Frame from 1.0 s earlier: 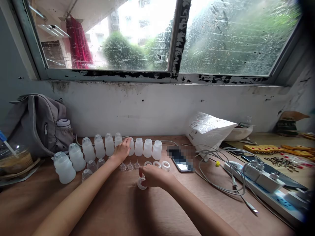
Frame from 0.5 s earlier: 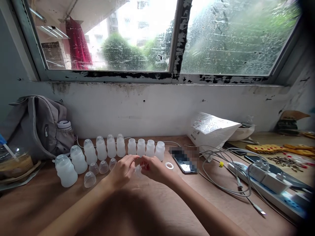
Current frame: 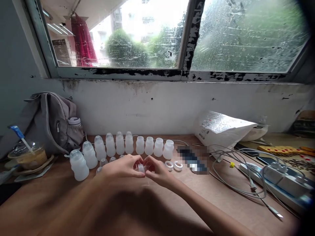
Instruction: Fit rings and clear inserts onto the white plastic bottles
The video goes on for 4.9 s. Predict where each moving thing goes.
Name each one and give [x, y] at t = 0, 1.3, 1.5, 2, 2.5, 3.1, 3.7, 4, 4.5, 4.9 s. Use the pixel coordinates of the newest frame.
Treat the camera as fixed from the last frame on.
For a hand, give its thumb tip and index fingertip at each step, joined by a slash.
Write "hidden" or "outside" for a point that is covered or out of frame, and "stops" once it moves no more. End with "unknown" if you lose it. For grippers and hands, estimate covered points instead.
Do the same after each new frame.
white plastic bottle: [129, 144] [129, 144] [129, 144] [129, 143] [140, 149] [154, 163] [119, 216] [116, 215] [112, 213] [108, 212]
white screw ring: [141, 168] [157, 166] [160, 176] stops
white screw ring: hidden hidden hidden hidden hidden hidden [133, 188] [129, 189] [123, 190] [117, 192]
clear dome cap: [129, 135] [129, 135] [129, 135] [129, 135] [139, 142] [159, 155] [137, 179] [144, 164] [113, 174] [111, 174]
clear silicone nipple: [143, 168] [134, 174] stops
left hand: [143, 174]/[143, 166] [139, 161]/[140, 150] [136, 157]/[136, 151] [132, 141]/[131, 133] [144, 146]/[139, 136] [164, 175]/[158, 168] [137, 207]/[135, 201] unknown
right hand: [148, 172]/[145, 168] [160, 171]/[161, 170] [166, 181]/[165, 180] [159, 169]/[162, 166] [154, 148]/[153, 145] [156, 148]/[161, 159] [135, 171]/[144, 180] [143, 157]/[147, 165] [111, 176]/[111, 168] [127, 188]/[123, 184]

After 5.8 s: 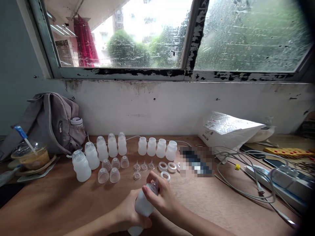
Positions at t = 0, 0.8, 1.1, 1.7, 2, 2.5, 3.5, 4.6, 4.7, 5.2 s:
white plastic bottle: [141, 209] [132, 203] [131, 203] [128, 189] [121, 179] [122, 163] [131, 148] stops
white screw ring: [151, 189] [141, 181] [142, 182] [150, 184] [145, 195] [145, 195] [145, 195] [133, 199] [134, 202] [131, 195]
clear silicone nipple: hidden [144, 173] [146, 175] [151, 176] [145, 192] [145, 192] [145, 192] hidden hidden [132, 189]
left hand: [150, 228]/[154, 208] [136, 209]/[146, 197] [136, 211]/[146, 199] [131, 190]/[133, 184] [125, 180]/[120, 169] [122, 176]/[117, 163] [112, 176]/[117, 174] [126, 206]/[137, 194] [129, 212]/[139, 195] [136, 205]/[136, 186]
right hand: [144, 188]/[151, 190] [148, 167]/[150, 172] [147, 172]/[146, 174] [155, 178]/[151, 176] [132, 172]/[131, 167] [125, 151]/[129, 150] [130, 141]/[131, 140] [132, 193]/[141, 198] [129, 197]/[140, 198] [135, 193]/[137, 189]

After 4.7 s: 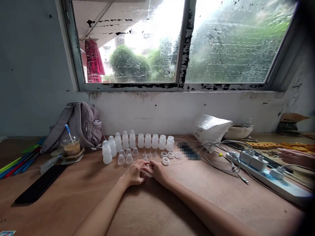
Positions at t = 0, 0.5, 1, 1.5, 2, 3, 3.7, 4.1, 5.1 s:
white plastic bottle: [132, 140] [132, 140] [132, 140] [132, 140] [132, 140] [133, 140] [144, 143] [151, 165] [158, 172]
white screw ring: [147, 172] [145, 167] [145, 168] [145, 169] [171, 169] hidden hidden [174, 161] [174, 161]
clear dome cap: [132, 133] [132, 133] [132, 133] [132, 133] [132, 133] [132, 132] [140, 137] [155, 159] [166, 164]
clear silicone nipple: hidden [145, 164] [153, 160] stops
left hand: [144, 176]/[150, 165] [148, 173]/[148, 162] [148, 173]/[147, 163] [144, 163]/[144, 162] [144, 164]/[145, 165] [135, 138]/[135, 130] [145, 142]/[141, 135] [156, 170]/[154, 155] [158, 182]/[160, 169]
right hand: [144, 168]/[151, 170] [148, 163]/[149, 163] [154, 161]/[153, 157] [148, 172]/[146, 167] [175, 170]/[173, 171] [167, 159]/[164, 159] [169, 156]/[167, 155] [163, 165]/[160, 159] [166, 158]/[166, 164]

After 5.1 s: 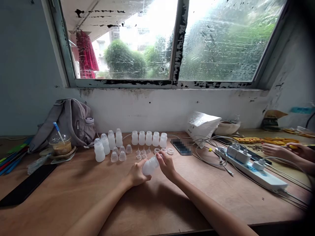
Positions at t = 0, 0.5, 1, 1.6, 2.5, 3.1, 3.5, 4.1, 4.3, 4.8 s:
white plastic bottle: [150, 167] [135, 160] [113, 148] [112, 147] [142, 172] [137, 166] [139, 169] [141, 164] [137, 159] [135, 157]
white screw ring: hidden [136, 149] [112, 142] [112, 142] [146, 160] [142, 154] [145, 158] [151, 155] [151, 163] [148, 165]
clear dome cap: [157, 159] [152, 146] [129, 153] stops
clear silicone nipple: hidden [135, 144] hidden hidden [148, 155] [145, 150] [148, 153] [153, 151] [151, 159] [148, 161]
left hand: [150, 177]/[151, 164] [139, 162]/[140, 156] [120, 148]/[115, 145] [119, 148]/[114, 146] [147, 175]/[150, 168] [140, 166]/[145, 164] [143, 170]/[146, 167] [141, 161]/[145, 162] [141, 159]/[138, 153] [141, 162]/[136, 149]
right hand: [157, 153]/[158, 159] [155, 145]/[155, 142] [130, 155]/[130, 150] [128, 146]/[128, 147] [145, 153]/[146, 156] [150, 148]/[150, 151] [150, 149]/[151, 153] [157, 150]/[154, 150] [154, 158]/[151, 159] [151, 160]/[147, 158]

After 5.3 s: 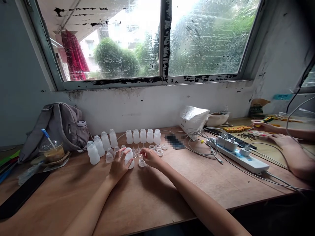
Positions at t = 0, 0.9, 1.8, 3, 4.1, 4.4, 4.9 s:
white plastic bottle: [128, 159] [123, 138] stops
white screw ring: [142, 163] [143, 163] [141, 159] [128, 164] [128, 161] [134, 155] [165, 151]
left hand: [131, 159]/[130, 150] [123, 137]/[122, 133] [133, 152]/[134, 148] [132, 167]/[130, 160] [131, 165]/[130, 157] [131, 163]/[130, 151] [131, 163]/[131, 152]
right hand: [145, 156]/[141, 155] [142, 163]/[142, 159] [143, 159]/[143, 157] [145, 155]/[142, 151] [138, 160]/[134, 158] [135, 159]/[135, 158] [162, 145]/[166, 148]

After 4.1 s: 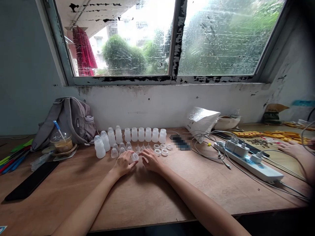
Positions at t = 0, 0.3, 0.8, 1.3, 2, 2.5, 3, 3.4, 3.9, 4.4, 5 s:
white plastic bottle: [119, 135] [119, 135] [119, 135] [119, 135] [119, 135] [119, 135] [133, 134] [137, 159] [142, 158] [144, 160] [142, 167]
white screw ring: [134, 157] [140, 152] [170, 151] [171, 152] stops
left hand: [137, 161]/[136, 154] [137, 160]/[136, 148] [136, 160]/[137, 149] [136, 160]/[137, 151] [134, 154]/[136, 147] [121, 131]/[120, 126] [136, 133]/[133, 126] [140, 152]/[139, 144] [144, 163]/[143, 151] [149, 168]/[147, 158] [151, 168]/[149, 163]
right hand: [143, 157]/[139, 155] [141, 156]/[141, 156] [168, 144]/[171, 148] [172, 144]/[172, 147] [171, 144]/[169, 144] [165, 144]/[162, 143] [160, 144]/[156, 143] [153, 146]/[148, 146] [145, 150]/[146, 148] [149, 148]/[150, 155] [151, 148]/[152, 155]

